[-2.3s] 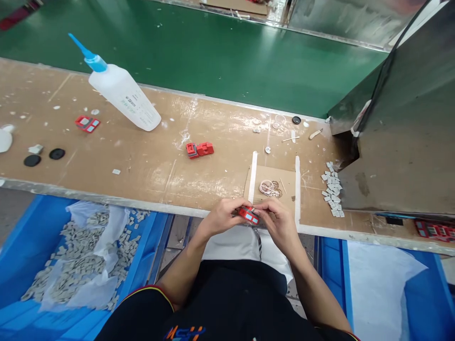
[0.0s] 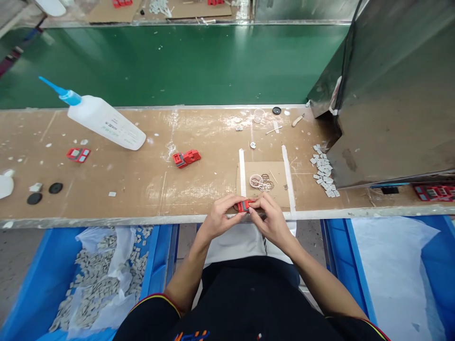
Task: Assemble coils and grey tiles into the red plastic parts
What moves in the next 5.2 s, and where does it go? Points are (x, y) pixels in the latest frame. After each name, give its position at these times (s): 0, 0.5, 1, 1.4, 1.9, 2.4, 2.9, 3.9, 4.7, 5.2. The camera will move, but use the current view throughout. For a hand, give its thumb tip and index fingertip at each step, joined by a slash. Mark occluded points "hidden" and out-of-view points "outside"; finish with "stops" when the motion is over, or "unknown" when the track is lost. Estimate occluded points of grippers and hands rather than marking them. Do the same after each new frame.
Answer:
red plastic part: (244, 206) (425, 205) hidden hidden hidden hidden hidden hidden hidden hidden
red plastic part: (191, 156) (195, 158) (192, 171) (226, 189) (229, 197) (234, 197) (240, 201) stops
thin white applicator stick: (261, 183) (261, 183) (261, 183) (261, 183) (258, 183) (259, 180) (262, 181) (251, 198) (262, 181) (261, 182)
left hand: (247, 214)/(250, 204) (196, 163)/(196, 160) (197, 170)/(187, 165) (222, 190)/(228, 175) (229, 203)/(234, 188) (237, 201)/(234, 193) (246, 207)/(244, 194) (246, 208)/(246, 197) stops
right hand: (250, 208)/(248, 213) (425, 206)/(413, 209) (383, 215)/(376, 214) (290, 206)/(286, 202) (260, 187)/(253, 183) (259, 176)/(256, 180) (265, 178)/(263, 182) (255, 196)/(254, 199) (263, 180)/(262, 175) (315, 176)/(311, 180)

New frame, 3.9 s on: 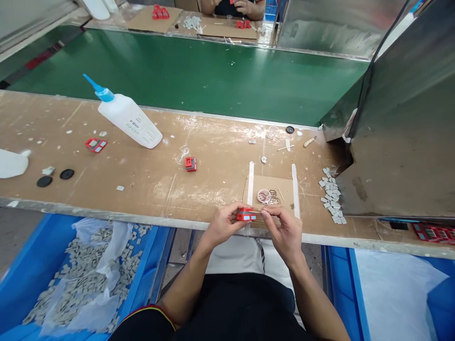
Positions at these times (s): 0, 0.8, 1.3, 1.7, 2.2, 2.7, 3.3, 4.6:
red plastic part: (246, 215) (245, 215) (248, 216) (248, 216) (248, 218) (250, 225) (248, 227) (252, 215)
thin white applicator stick: (258, 212) (270, 196) stops
small grey tile: hidden hidden hidden hidden (300, 197) (256, 218) hidden hidden
left hand: (251, 222)/(252, 210) (251, 221)/(251, 211) (251, 222)/(252, 212) (251, 222)/(251, 212) (250, 224)/(253, 211) (250, 228)/(253, 218) (247, 227)/(252, 223) (250, 224)/(252, 209)
right hand: (264, 211)/(262, 214) (272, 196)/(271, 191) (323, 198)/(318, 202) (315, 203)/(305, 205) (302, 197)/(298, 201) (258, 217)/(254, 221) (256, 223)/(250, 227) (257, 222)/(254, 211)

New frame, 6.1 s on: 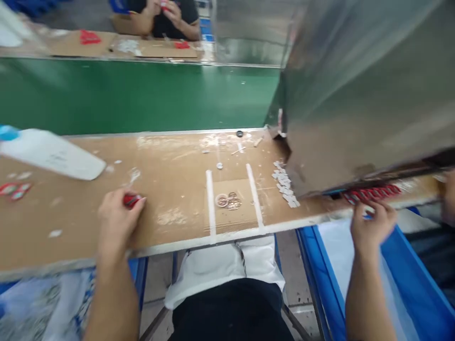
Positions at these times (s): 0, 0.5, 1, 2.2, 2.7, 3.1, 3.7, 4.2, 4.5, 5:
red plastic part: (132, 200) (190, 218) (193, 221) (208, 223) (209, 223) (208, 223) (206, 225) (206, 225) (205, 226) (206, 231)
thin white applicator stick: (227, 200) (227, 200) (224, 201) (217, 217) (215, 217) (215, 215) (226, 201) stops
left hand: (146, 197)/(140, 199) (181, 221)/(186, 212) (200, 227)/(200, 214) (211, 227)/(212, 218) (211, 227)/(212, 220) (210, 227)/(211, 219) (210, 228)/(211, 220) (209, 228)/(210, 221) (208, 229)/(210, 222) (209, 234)/(211, 217)
right hand: (355, 201)/(354, 202) (260, 217)/(263, 211) (222, 201)/(218, 203) (217, 215)/(210, 218) (212, 217)/(205, 220) (216, 212)/(209, 216) (225, 200)/(222, 193) (272, 177)/(269, 178) (274, 180)/(271, 181) (229, 226)/(225, 229)

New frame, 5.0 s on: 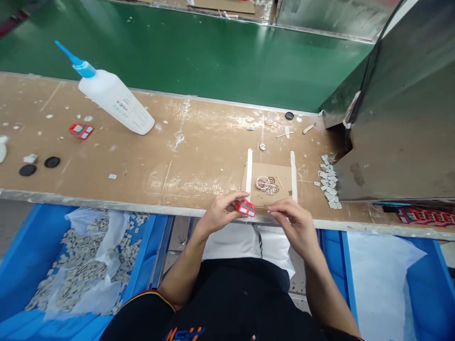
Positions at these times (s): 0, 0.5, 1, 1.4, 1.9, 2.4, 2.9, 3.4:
red plastic part: (245, 208) (244, 210) (244, 210) (249, 205) (250, 208) (247, 207) (243, 210) (253, 233)
small grey tile: (269, 210) (248, 205) hidden hidden hidden hidden hidden hidden
left hand: (246, 212)/(250, 196) (245, 210)/(250, 206) (244, 210)/(246, 208) (244, 208)/(247, 207) (246, 209)/(247, 211) (249, 214)/(251, 203) (246, 214)/(253, 206) (252, 242)/(260, 232)
right hand: (273, 209)/(268, 211) (253, 205)/(250, 212) (249, 214)/(244, 202) (249, 212)/(245, 198) (249, 211)/(243, 205) (252, 212)/(251, 201) (249, 212)/(250, 218) (257, 238)/(259, 250)

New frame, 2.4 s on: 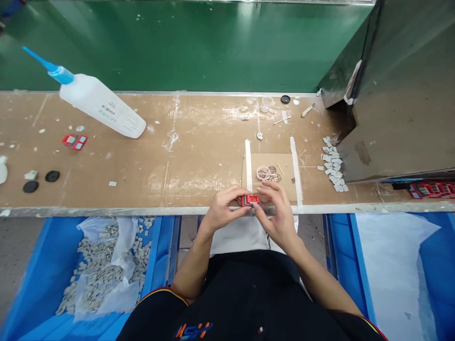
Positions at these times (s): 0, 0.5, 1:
red plastic part: (250, 200) (246, 203) (258, 226)
left hand: (253, 206)/(254, 196) (250, 207)/(256, 198) (258, 234)/(265, 223)
right hand: (255, 204)/(253, 194) (252, 205)/(255, 210) (263, 230)/(266, 241)

